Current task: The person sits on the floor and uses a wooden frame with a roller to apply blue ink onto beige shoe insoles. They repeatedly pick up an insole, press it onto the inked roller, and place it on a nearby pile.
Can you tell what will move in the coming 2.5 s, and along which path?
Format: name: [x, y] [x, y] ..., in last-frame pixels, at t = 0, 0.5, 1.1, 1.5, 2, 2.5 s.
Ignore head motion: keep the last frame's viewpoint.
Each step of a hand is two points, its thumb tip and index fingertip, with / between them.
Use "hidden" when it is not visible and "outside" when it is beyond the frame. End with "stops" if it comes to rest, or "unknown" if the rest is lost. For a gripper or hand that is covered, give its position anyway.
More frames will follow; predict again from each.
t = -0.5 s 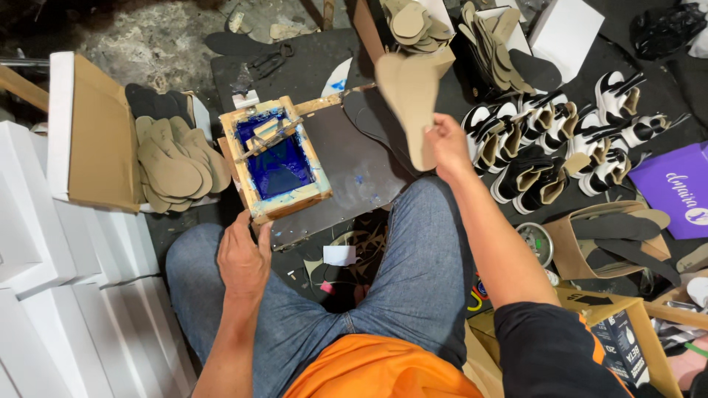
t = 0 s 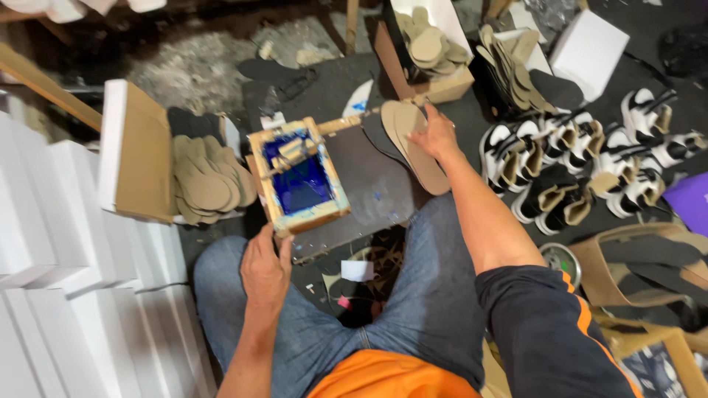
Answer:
beige insole: [414, 142] [427, 125] [357, 183] [356, 185] [373, 180] hidden
wooden squeegee: [293, 153] [293, 153] [293, 153] [293, 153] [289, 164] [282, 197]
left hand: [289, 237]/[271, 226] [288, 238]/[279, 223] [280, 228]/[262, 212] [279, 228]/[263, 212] [292, 249]/[282, 235] [287, 245]/[284, 238]
right hand: [411, 133]/[426, 105] [449, 107]/[456, 102] [366, 196]/[374, 191] [365, 195]/[374, 193] [318, 174]/[311, 161] [296, 182]/[286, 191]

